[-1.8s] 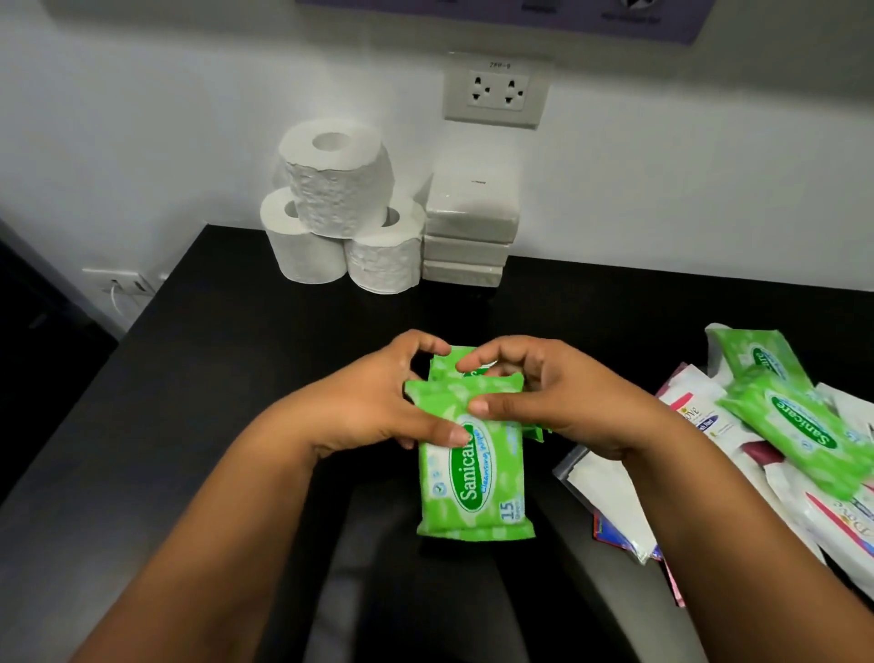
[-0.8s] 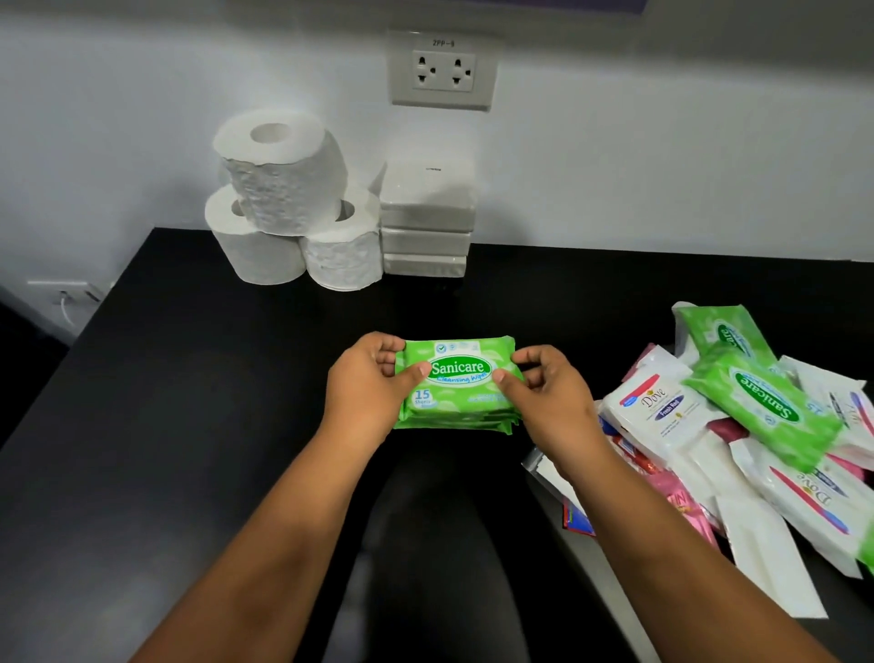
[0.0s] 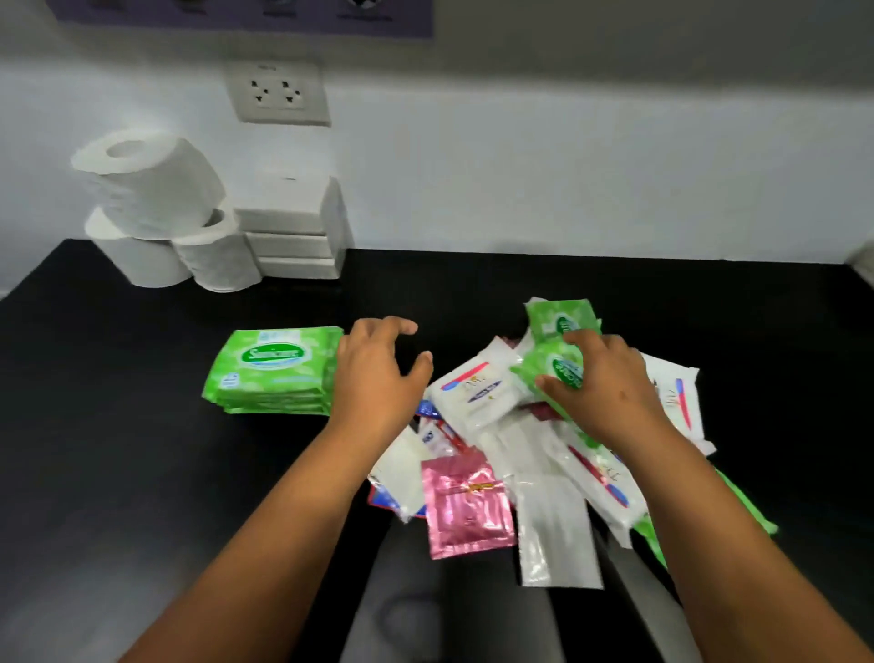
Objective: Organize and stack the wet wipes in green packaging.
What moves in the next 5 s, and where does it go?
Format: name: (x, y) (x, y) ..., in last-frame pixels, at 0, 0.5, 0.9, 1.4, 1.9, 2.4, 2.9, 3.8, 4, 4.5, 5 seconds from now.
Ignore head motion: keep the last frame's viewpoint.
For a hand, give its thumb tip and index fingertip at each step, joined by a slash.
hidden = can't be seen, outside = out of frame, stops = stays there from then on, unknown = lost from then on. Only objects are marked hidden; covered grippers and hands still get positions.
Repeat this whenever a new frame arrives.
green Sanicare wipes pack: (563, 376) (583, 385) (623, 350) (628, 335) (586, 327) (356, 334) (274, 349) (263, 353) (261, 355) (245, 351) (244, 353)
green Sanicare wipes pack: (563, 321) (563, 321) (558, 342) (559, 332) (478, 300) (183, 233) (97, 271) (161, 299) (157, 307) (144, 321) (157, 317)
left hand: (426, 355)/(414, 330) (517, 355)/(502, 332) (547, 316)/(521, 337) (552, 314)/(532, 312) (469, 287)/(461, 283) (161, 208)/(165, 203) (80, 240)/(76, 234) (148, 267)/(152, 263) (147, 275)/(149, 272) (125, 287)/(136, 284) (144, 284)/(153, 279)
right hand: (536, 378)/(565, 335) (571, 394)/(598, 369) (633, 351)/(638, 338) (643, 340)/(641, 329) (608, 334)/(600, 321) (378, 326)/(373, 318) (282, 329)/(279, 318) (277, 356)/(304, 363) (306, 316)/(284, 304) (271, 377)/(259, 322) (237, 389)/(279, 348)

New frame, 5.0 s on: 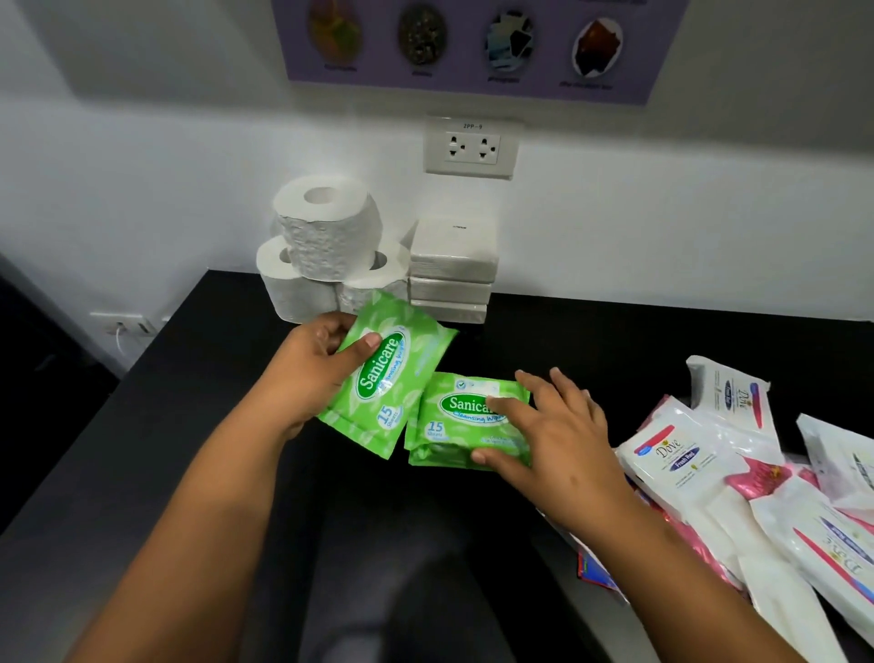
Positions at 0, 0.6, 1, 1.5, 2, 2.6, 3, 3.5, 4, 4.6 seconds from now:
green Sanicare wipes pack: (385, 370) (480, 402) (474, 400) (480, 397) (483, 404) (483, 404) (483, 404) (483, 404) (483, 404) hidden
green Sanicare wipes pack: outside outside outside outside outside outside outside outside (696, 449) (469, 391)
stack of green wipes packs: (453, 452) (453, 452) (474, 452) (484, 448) (469, 446) stops
left hand: (379, 337)/(383, 332) (440, 351)/(423, 333) (439, 385)/(431, 366) (447, 370)/(398, 340) (768, 480)/(719, 435) outside outside outside (665, 449)/(633, 449) (429, 378)/(417, 383)
right hand: (474, 451)/(487, 405) (512, 400)/(533, 380) (511, 395)/(523, 371) (536, 383)/(560, 358) (818, 501)/(825, 445) outside outside outside (743, 439)/(751, 431) (500, 380)/(517, 380)

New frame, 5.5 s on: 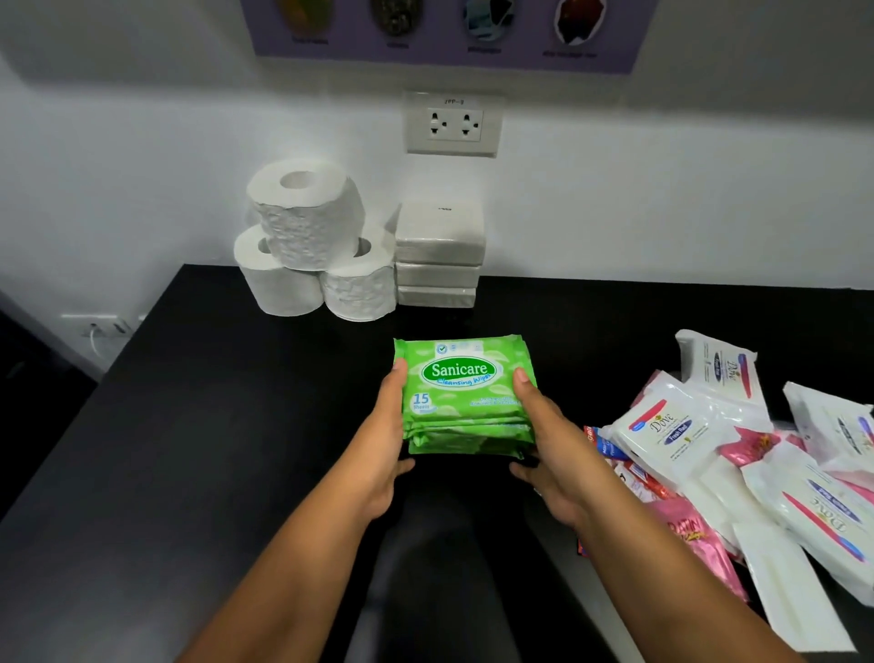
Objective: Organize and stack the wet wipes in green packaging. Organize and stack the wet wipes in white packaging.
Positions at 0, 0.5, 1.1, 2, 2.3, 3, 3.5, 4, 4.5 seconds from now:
green Sanicare wipes pack: (462, 377) (504, 333) (545, 264) (531, 245) (529, 241) stops
stack of green wipes packs: (467, 427) (506, 381) (547, 307) (532, 289) stops
left hand: (400, 362)/(440, 374) (461, 317)/(496, 337) (513, 257)/(545, 267) (513, 294)/(507, 293) (507, 290)/(499, 297) (505, 279)/(495, 287) (524, 316)/(518, 317) (626, 411)/(600, 423) (624, 421)/(607, 419)
right hand: (517, 373)/(499, 385) (551, 331)/(535, 345) (584, 259)/(563, 283) (552, 303)/(564, 294) (548, 298)/(562, 286) (564, 270)/(566, 261) (584, 307)/(597, 288) (682, 412)/(692, 393) (683, 418)/(683, 428)

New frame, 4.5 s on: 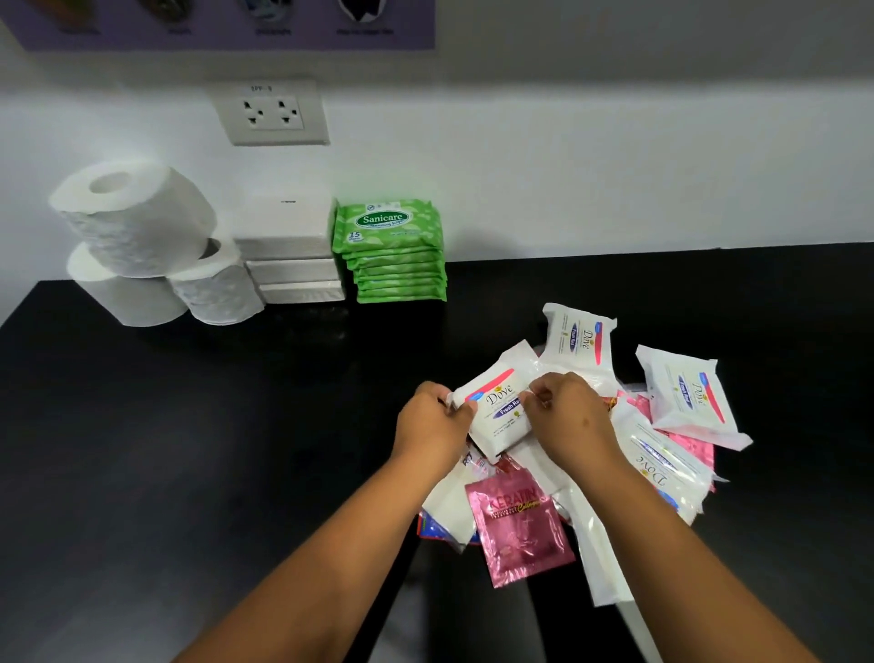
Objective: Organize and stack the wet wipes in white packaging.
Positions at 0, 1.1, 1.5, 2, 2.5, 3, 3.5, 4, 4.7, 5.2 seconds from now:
white Dove wipes pack: (500, 402) (318, 398) (326, 398) (323, 420) stops
white Dove wipes pack: (688, 395) (688, 395) (688, 395) (688, 395) (673, 393) (648, 373) (544, 341) (324, 389) (308, 410) (308, 410)
white Dove wipes pack: (579, 340) (579, 340) (579, 340) (579, 340) (584, 342) (592, 343) (437, 330) (139, 380) (186, 357) (304, 363)
left hand: (469, 399)/(453, 399) (297, 397)/(283, 389) (307, 388)/(296, 362) (526, 346)/(507, 337) (587, 337)/(538, 341) (588, 337)/(553, 328) (433, 335)/(410, 329) (141, 389)/(85, 378) (186, 362)/(144, 351) (255, 377)/(256, 391)
right hand: (524, 390)/(529, 400) (349, 405)/(359, 390) (357, 405)/(370, 389) (587, 356)/(572, 338) (671, 382)/(721, 400) (659, 365)/(686, 348) (555, 331)/(564, 302) (318, 376)/(316, 358) (292, 319)/(302, 322) (316, 354)/(349, 319)

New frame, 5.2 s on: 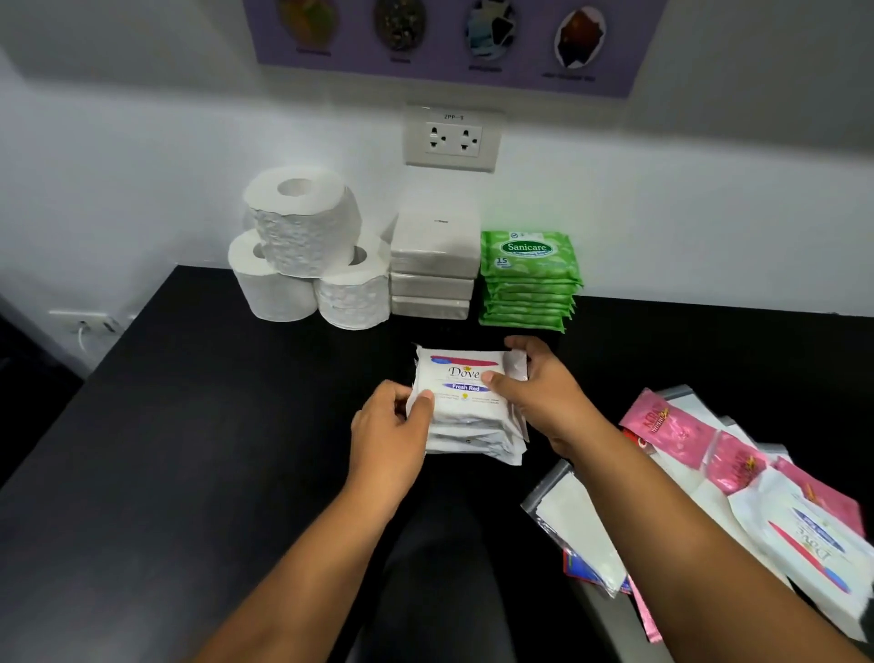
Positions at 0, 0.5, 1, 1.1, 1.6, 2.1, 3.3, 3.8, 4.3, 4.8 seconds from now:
white Dove wipes pack: (472, 448) (472, 448) (472, 448) (472, 448) (472, 448) (472, 448) (472, 448) (476, 436) (563, 406) (648, 373)
white Dove wipes pack: (471, 429) (471, 429) (471, 429) (471, 429) (471, 429) (471, 429) (471, 429) (478, 420) (568, 389) (657, 356)
white Dove wipes pack: (467, 383) (467, 389) (472, 398) (472, 398) (472, 398) (472, 398) (472, 398) (479, 404) (569, 372) (658, 340)
white Dove wipes pack: (806, 540) (806, 540) (806, 540) (806, 540) (791, 532) (794, 481) (467, 369) (482, 363) (569, 334) (655, 307)
left hand: (426, 391)/(422, 404) (431, 397)/(409, 387) (603, 447)/(569, 416) (652, 473)/(619, 439) (747, 534)/(705, 496) (867, 575)/(805, 495) (433, 342)/(410, 352) (443, 359)/(470, 382) (540, 322)/(552, 344) (641, 294)/(645, 316)
right hand: (478, 375)/(500, 343) (485, 378)/(520, 345) (677, 481)/(676, 425) (737, 515)/(736, 449) (797, 582)/(811, 489) (809, 497)/(803, 459) (493, 365)/(520, 367) (513, 364)/(504, 382) (597, 340)/(574, 350) (681, 310)/(654, 332)

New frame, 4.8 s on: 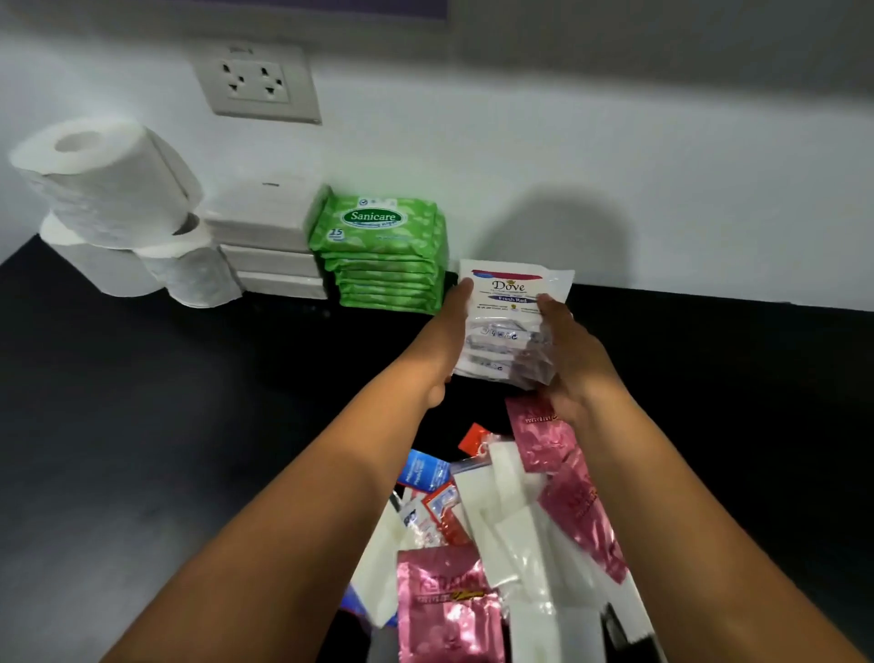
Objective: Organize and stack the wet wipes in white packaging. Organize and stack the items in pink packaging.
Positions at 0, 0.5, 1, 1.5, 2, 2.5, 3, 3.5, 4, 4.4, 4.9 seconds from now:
white Dove wipes pack: (503, 369) (508, 331) (492, 314) stops
white Dove wipes pack: (504, 350) (507, 310) (495, 294) stops
white Dove wipes pack: (505, 331) (507, 290) (497, 273) stops
white Dove wipes pack: (511, 291) (521, 257) (506, 239) (501, 235) stops
pink Keratin sachet: (449, 606) (449, 606) (449, 606) (449, 606) (449, 606) (452, 600) (395, 562) (249, 443) (216, 475) (229, 463) (233, 459)
pink Keratin sachet: (541, 431) (541, 431) (541, 431) (541, 431) (543, 428) (545, 426) (516, 426) (373, 456) (248, 447) (229, 452) (224, 453)
left hand: (475, 275)/(501, 301) (457, 274)/(489, 290) (460, 310)/(468, 303) (462, 311)/(464, 314) (423, 403)/(435, 402) (452, 604)/(427, 518) (385, 577)/(363, 532) (235, 438)/(238, 397) (195, 444)/(208, 418) (187, 459)/(188, 429) (189, 464)/(205, 433)
right hand: (533, 296)/(513, 320) (536, 286)/(544, 276) (510, 301)/(527, 272) (517, 316)/(545, 281) (535, 441)/(577, 412) (541, 433)/(572, 393) (505, 430)/(542, 396) (359, 457)/(398, 427) (259, 442)/(289, 406) (229, 447)/(285, 394) (219, 457)/(242, 417)

